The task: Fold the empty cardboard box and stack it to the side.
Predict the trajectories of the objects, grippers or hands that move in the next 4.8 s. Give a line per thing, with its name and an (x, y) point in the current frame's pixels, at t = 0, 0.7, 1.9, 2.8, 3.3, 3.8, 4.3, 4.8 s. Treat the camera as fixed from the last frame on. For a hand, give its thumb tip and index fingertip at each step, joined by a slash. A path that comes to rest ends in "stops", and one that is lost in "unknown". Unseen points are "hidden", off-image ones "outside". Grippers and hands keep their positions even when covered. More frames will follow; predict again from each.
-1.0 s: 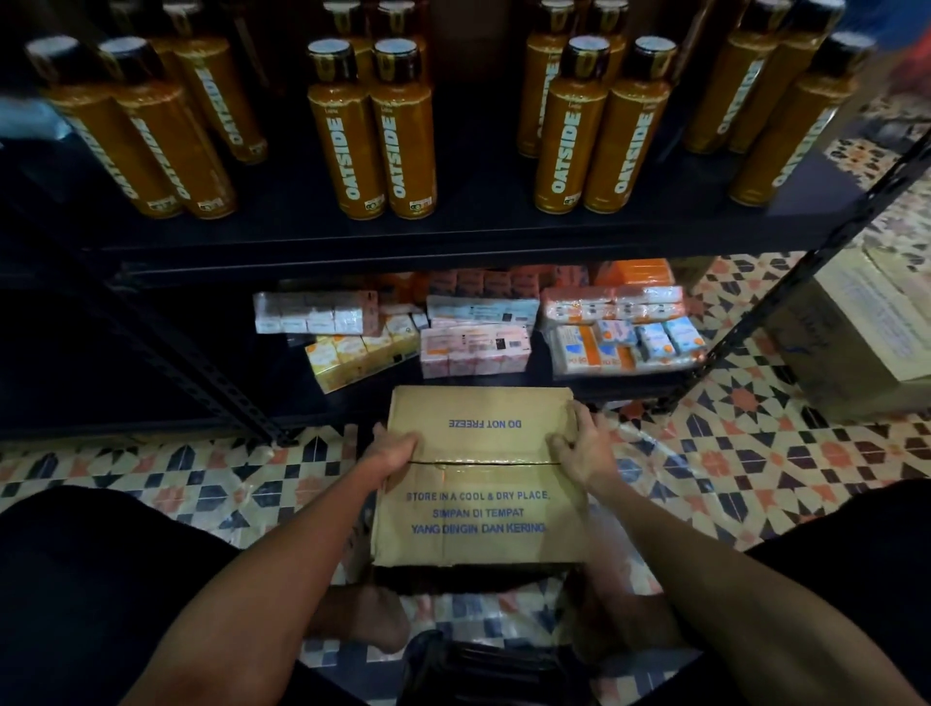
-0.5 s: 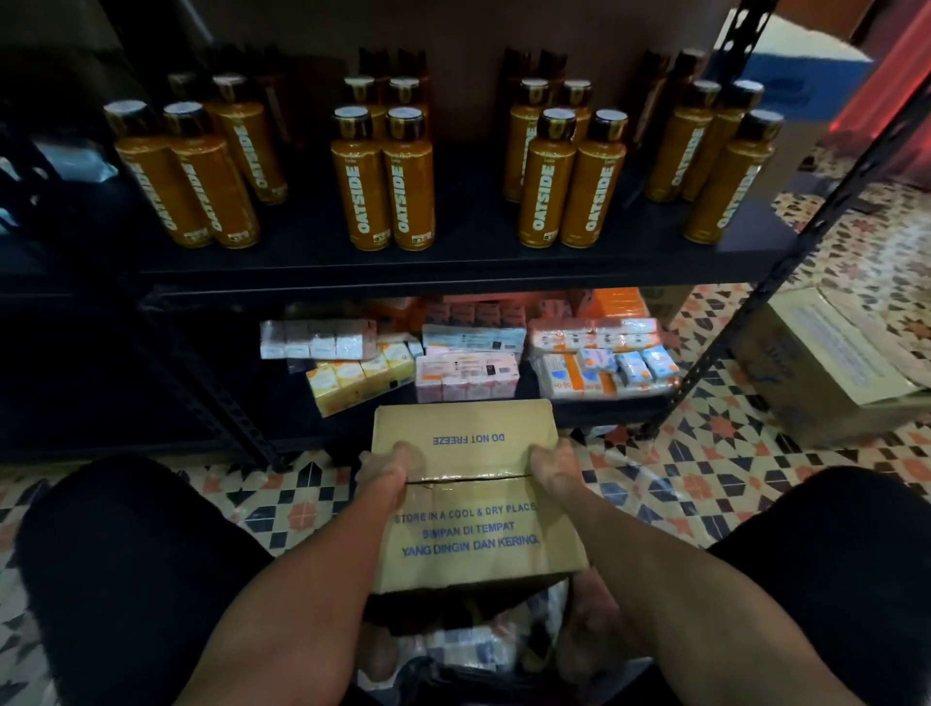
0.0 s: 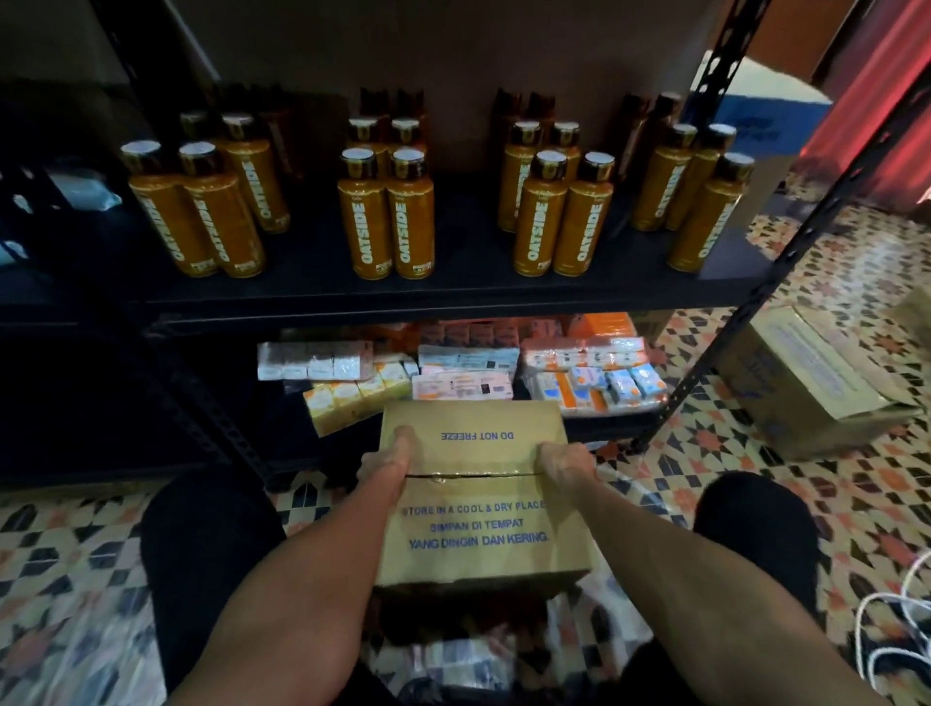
cardboard box marked DO NOT FREEZE: (480, 491) (486, 484) outside outside outside outside outside (876, 213)
left hand: (405, 424)/(388, 465) (348, 323)/(314, 427) outside outside outside outside outside outside
right hand: (542, 451)/(559, 463) (599, 357)/(627, 397) unknown

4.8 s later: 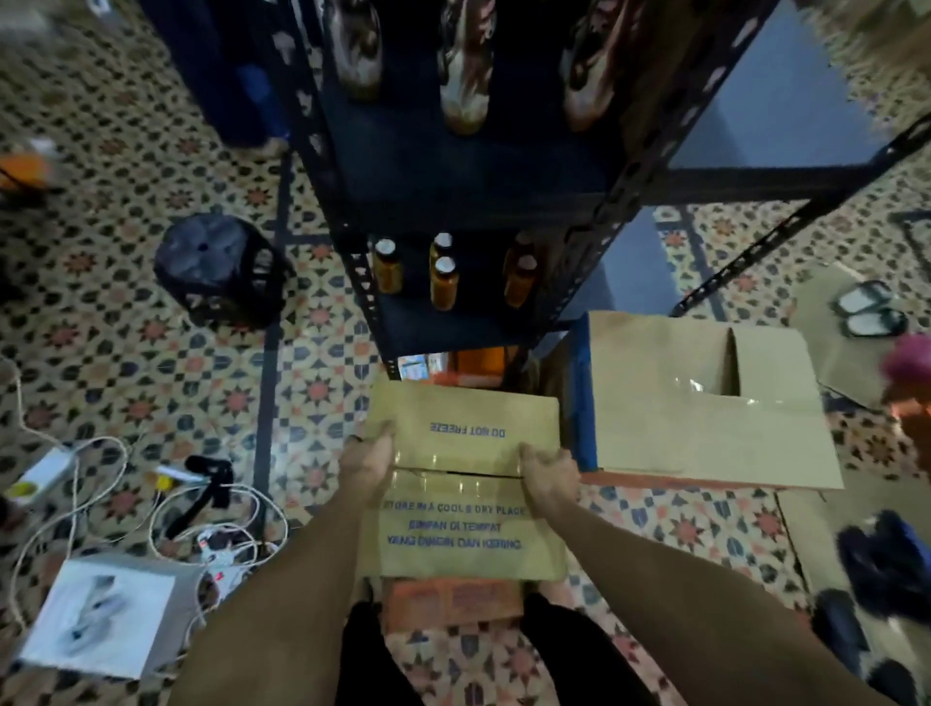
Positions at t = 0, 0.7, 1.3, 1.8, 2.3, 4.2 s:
cardboard box marked DO NOT FREEZE: (463, 480) (445, 454) (449, 450) (451, 446) (452, 441) hidden
cardboard box with orange-tinted flap: (452, 600) (452, 600) (452, 600) (452, 600) (449, 551) (446, 411)
left hand: (390, 417)/(353, 437) (390, 417)/(377, 431) (405, 424)/(394, 433) (417, 453)/(391, 450) (413, 531)/(387, 531) (398, 396)/(373, 397)
right hand: (524, 441)/(552, 456) (486, 421)/(502, 422) (484, 425)/(500, 420) (486, 455)/(511, 446) (481, 519)/(513, 518) (489, 389)/(516, 384)

